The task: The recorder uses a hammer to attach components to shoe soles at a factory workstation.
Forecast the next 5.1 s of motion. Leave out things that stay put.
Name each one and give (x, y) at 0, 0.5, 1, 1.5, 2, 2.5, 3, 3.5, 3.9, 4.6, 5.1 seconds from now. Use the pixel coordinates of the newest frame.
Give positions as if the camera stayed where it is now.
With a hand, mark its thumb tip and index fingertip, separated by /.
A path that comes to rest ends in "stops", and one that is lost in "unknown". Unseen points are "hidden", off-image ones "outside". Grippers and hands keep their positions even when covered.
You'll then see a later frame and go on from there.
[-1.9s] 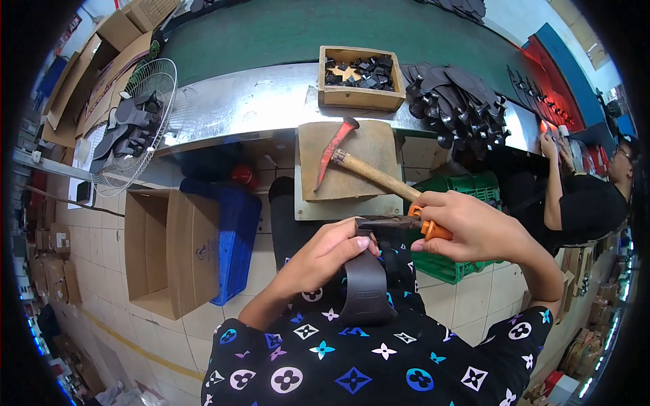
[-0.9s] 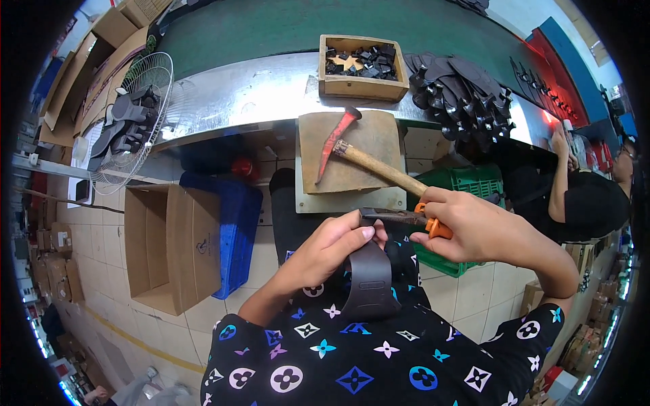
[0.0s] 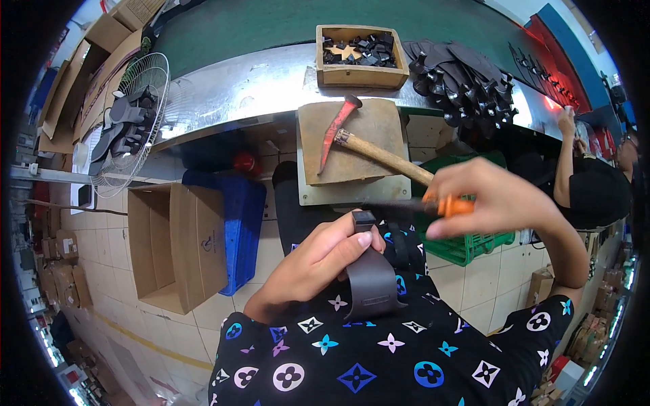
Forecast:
orange-handled pliers: (432, 206) (394, 42) (399, 44) stops
dark heeled shoe sole: (372, 279) (357, 287) (367, 295) (395, 320) (387, 338) (359, 352) (365, 273) (104, 156) hidden hidden hidden
dark heeled shoe sole: hidden hidden hidden hidden hidden hidden hidden hidden (485, 62) (496, 71) (338, 115)
left hand: (365, 238)/(374, 248) (349, 240)/(365, 249) (371, 251)/(387, 267) (399, 293)/(392, 283) (395, 302)/(404, 314) (356, 328)/(363, 311) (349, 222)/(357, 216) (100, 172)/(86, 185) (254, 127)/(250, 110) (327, 125)/(330, 111) (352, 142)/(336, 125)
right hand: (437, 223)/(451, 206) (389, 57)/(407, 54) (388, 216)/(359, 210) (399, 280)/(379, 258) (427, 297)/(377, 268) (373, 329)/(346, 306) (399, 244)/(397, 207) (431, 157)/(418, 151) (503, 85)/(516, 86) (513, 91)/(519, 89) (361, 148)/(412, 76)

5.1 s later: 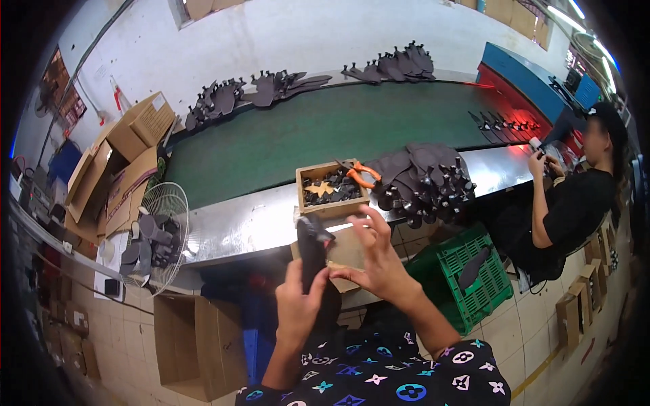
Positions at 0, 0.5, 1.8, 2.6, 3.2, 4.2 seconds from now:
red-headed hammer with wooden handle: (334, 266) (429, 304) (394, 236) (365, 224) (330, 247) (380, 246)
dark heeled shoe sole: (313, 254) (339, 290) (338, 297) (340, 289) (350, 295) (348, 291)
small black heel tip: hidden hidden (352, 256) (345, 242) hidden (334, 248)
left hand: (324, 271)/(313, 261) (323, 262)/(304, 246) (345, 264)/(344, 266) (341, 251)/(336, 242) (337, 255)/(331, 243) (339, 266)/(308, 224)
right hand: (332, 273)/(352, 220) (411, 310)/(413, 318) (359, 254)/(357, 244) (352, 243)/(351, 236) (346, 254)/(339, 244) (380, 270)/(380, 257)

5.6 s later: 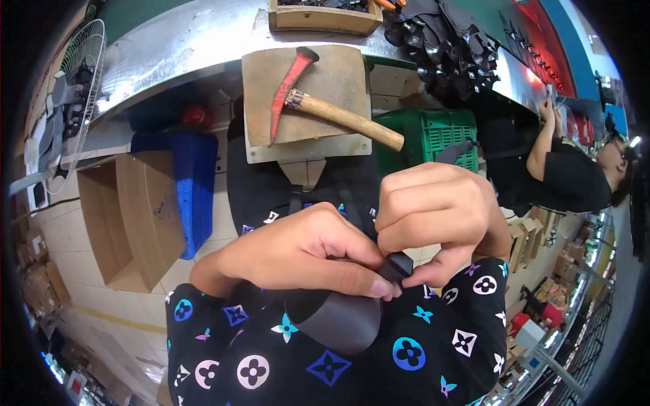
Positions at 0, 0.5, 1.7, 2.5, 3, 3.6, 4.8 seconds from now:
red-headed hammer with wooden handle: (320, 109) (320, 109) (349, 105) (359, 73) (358, 101) (358, 101) (467, 180)
dark heeled shoe sole: (343, 313) (337, 322) (319, 128) (121, 50) hidden hidden hidden
dark heeled shoe sole: hidden hidden hidden hidden (445, 30) (284, 20) (311, 125)
small black heel tip: (398, 267) (385, 282) hidden hidden hidden hidden hidden
left hand: (380, 291)/(389, 288) (358, 308)/(363, 297) (299, 86)/(288, 47) (59, 92)/(55, 102) (110, 105)/(101, 92) (271, 26)/outside outside
right hand: (403, 282)/(385, 244) (393, 291)/(375, 253) (372, 149)/(374, 142) (365, 119)/(372, 101) (426, 46)/(448, 40) (331, 91)/(331, 17) (436, 182)/(431, 157)

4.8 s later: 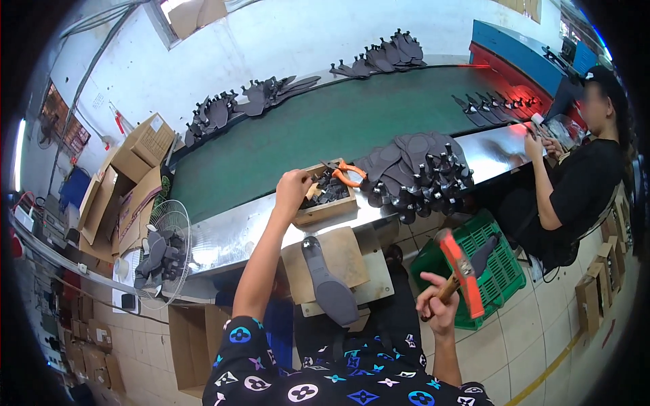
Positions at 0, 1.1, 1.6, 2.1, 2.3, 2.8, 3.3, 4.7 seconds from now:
red-headed hammer with wooden handle: (456, 279) (336, 208) (313, 237) (342, 228) (335, 253) (352, 237) (367, 236) (339, 269)
dark heeled shoe sole: (327, 282) (339, 281) (341, 288) (341, 286) (338, 287) (338, 287) (337, 307) (353, 347)
small black heel tip: hidden (320, 236) (320, 239) (320, 242) (319, 243) (318, 246) (330, 271) hidden
left hand: (310, 181)/(309, 180) (319, 246)/(313, 236) (321, 250)/(312, 242) (318, 252)/(318, 240) (317, 250)/(319, 241) (327, 265)/(290, 228) (326, 279)/(325, 269) (353, 318)/(363, 315)
right hand: (427, 294)/(423, 277) (326, 240)/(327, 233) (324, 246)/(323, 237) (338, 263)/(338, 245) (343, 275)/(343, 257) (348, 268)/(349, 251) (357, 263)/(355, 246) (347, 315)/(335, 308)

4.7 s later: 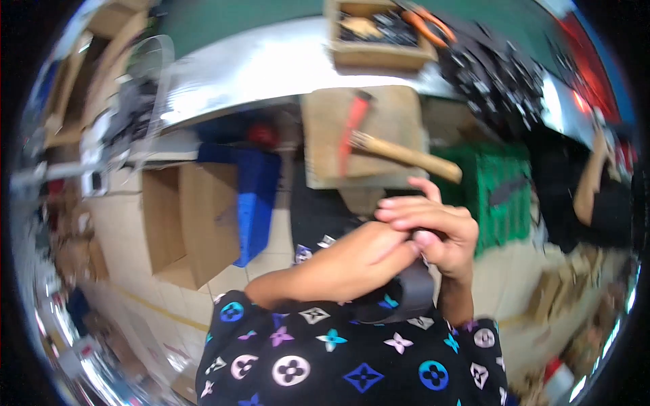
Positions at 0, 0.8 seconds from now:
dark heeled shoe sole: (408, 289) (114, 124)
left hand: (420, 246)/(424, 238) (141, 120)/(135, 113)
right hand: (414, 239)/(395, 220) (527, 71)/(538, 68)

